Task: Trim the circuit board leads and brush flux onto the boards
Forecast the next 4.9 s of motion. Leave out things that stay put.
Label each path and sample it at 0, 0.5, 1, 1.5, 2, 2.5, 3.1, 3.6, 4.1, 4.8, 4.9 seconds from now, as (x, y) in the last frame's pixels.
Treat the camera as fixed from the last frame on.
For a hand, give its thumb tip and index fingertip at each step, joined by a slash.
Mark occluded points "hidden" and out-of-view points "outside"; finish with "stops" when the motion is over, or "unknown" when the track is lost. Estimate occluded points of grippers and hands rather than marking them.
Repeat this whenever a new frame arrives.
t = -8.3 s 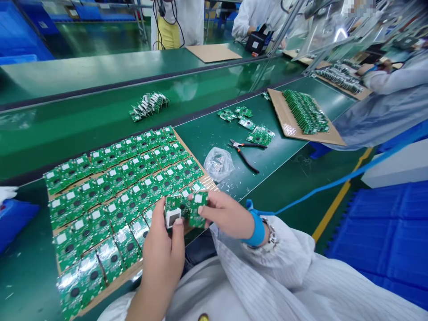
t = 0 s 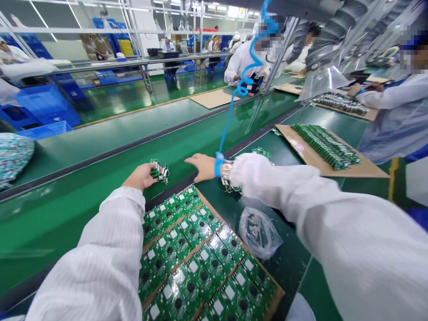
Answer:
bunch of green circuit boards: (160, 173) (152, 177) (149, 188) (223, 178) (235, 182) stops
pair of green circuit boards: hidden hidden (127, 173) (160, 154) (190, 294) hidden outside outside outside stops
left hand: (157, 159)/(159, 162) (146, 164)/(148, 167) (129, 164)/(130, 167) (164, 154)/(165, 151) (220, 312)/(198, 279) outside outside outside unknown
right hand: (195, 182)/(186, 161) (154, 180)/(151, 175) (151, 191)/(149, 187) (219, 182)/(223, 176) (222, 219)/(222, 211) (289, 297)/(263, 267) (296, 284)/(276, 260) (284, 272)/(277, 261) unknown

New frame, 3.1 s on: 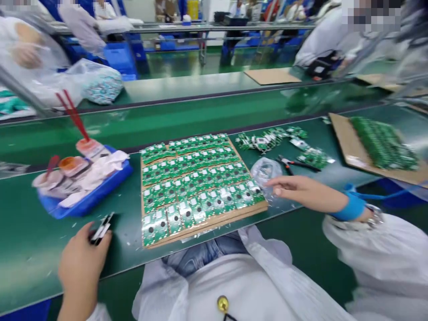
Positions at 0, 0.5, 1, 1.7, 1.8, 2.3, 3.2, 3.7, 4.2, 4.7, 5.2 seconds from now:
red-handled flux brush: (51, 167) (51, 167) (63, 172) outside outside (7, 127) (8, 150) (110, 120) (233, 204) (210, 200) (204, 201)
pair of green circuit boards: (102, 229) (111, 228) stops
left hand: (110, 229)/(94, 223) (112, 232)/(90, 225) (52, 233)/(40, 232) (48, 241)/(59, 238) (50, 241)/(59, 238) (49, 241)/(59, 238) (53, 239)/(58, 238) (49, 238)/(49, 232) (114, 223)/(113, 214) (169, 200)/(168, 190) (170, 199)/(170, 189)
right hand: (273, 191)/(265, 189) (268, 179)/(266, 182) (50, 180)/(58, 177) outside/(12, 161) outside/(2, 150) (12, 146)/(20, 153) (7, 155)/(19, 164) (97, 122)/(97, 134) (235, 202)/(235, 203) (207, 198)/(206, 205) (203, 201)/(202, 208)

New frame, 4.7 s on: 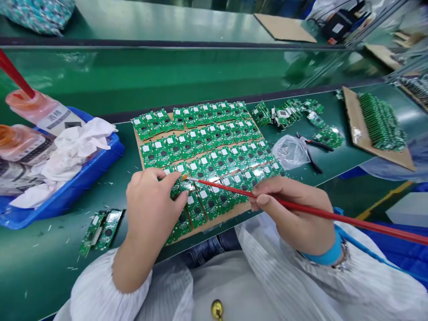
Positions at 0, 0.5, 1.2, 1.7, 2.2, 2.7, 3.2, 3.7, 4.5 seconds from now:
red-handled flux brush: (301, 208) (289, 211) (289, 215) (304, 211) (307, 219) (318, 211) (324, 213) (324, 210) (334, 202)
left hand: (180, 188)/(177, 176) (180, 187)/(178, 174) (181, 186)/(176, 170) (183, 184)/(177, 168) (192, 179)/(187, 163) (189, 181)/(184, 163) (191, 168)/(198, 158) (193, 166)/(198, 161) (202, 162)/(206, 156)
right hand: (255, 192)/(255, 202) (247, 196)/(249, 206) (252, 201)/(255, 212) (268, 199)/(271, 206) (264, 202)/(266, 211) (283, 198)/(287, 205) (276, 197)/(276, 200) (279, 197)/(276, 200) (292, 192)/(293, 194)

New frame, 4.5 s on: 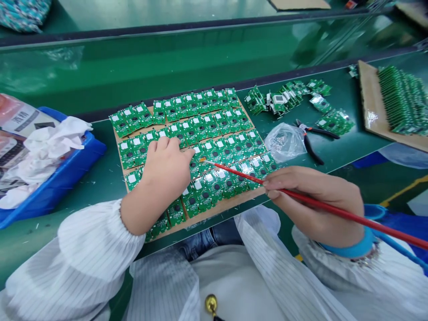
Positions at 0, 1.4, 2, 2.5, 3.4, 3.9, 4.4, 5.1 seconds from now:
red-handled flux brush: (311, 202) (334, 196) (351, 189) (363, 194) (381, 191) (391, 175) (405, 172) (417, 173)
left hand: (182, 159)/(189, 152) (199, 153)/(204, 146) (208, 147)/(215, 142) (211, 148)/(215, 142) (223, 141)/(228, 141) (226, 139)/(230, 138) stops
right hand: (270, 190)/(267, 193) (289, 182)/(285, 188) (296, 174)/(294, 178) (309, 180)/(310, 183) (320, 177)/(317, 180) (339, 167)/(341, 168) (333, 154)/(328, 164) (355, 157)/(351, 166)

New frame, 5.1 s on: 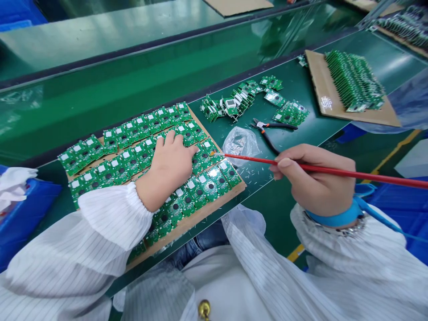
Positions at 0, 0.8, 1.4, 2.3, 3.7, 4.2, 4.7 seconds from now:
red-handled flux brush: (318, 169) (336, 175) (326, 171) (362, 202) (352, 207) (354, 214) (345, 214)
left hand: (185, 155)/(194, 149) (195, 154)/(203, 146) (193, 152)/(203, 146) (231, 178)/(225, 167) (222, 189)/(211, 173) (226, 188)/(212, 176) (212, 195)/(200, 179)
right hand: (277, 160)/(276, 168) (285, 161)/(283, 172) (276, 160)/(274, 172) (316, 186)/(314, 194) (296, 191)/(293, 200) (309, 196)/(307, 209) (292, 201)/(289, 205)

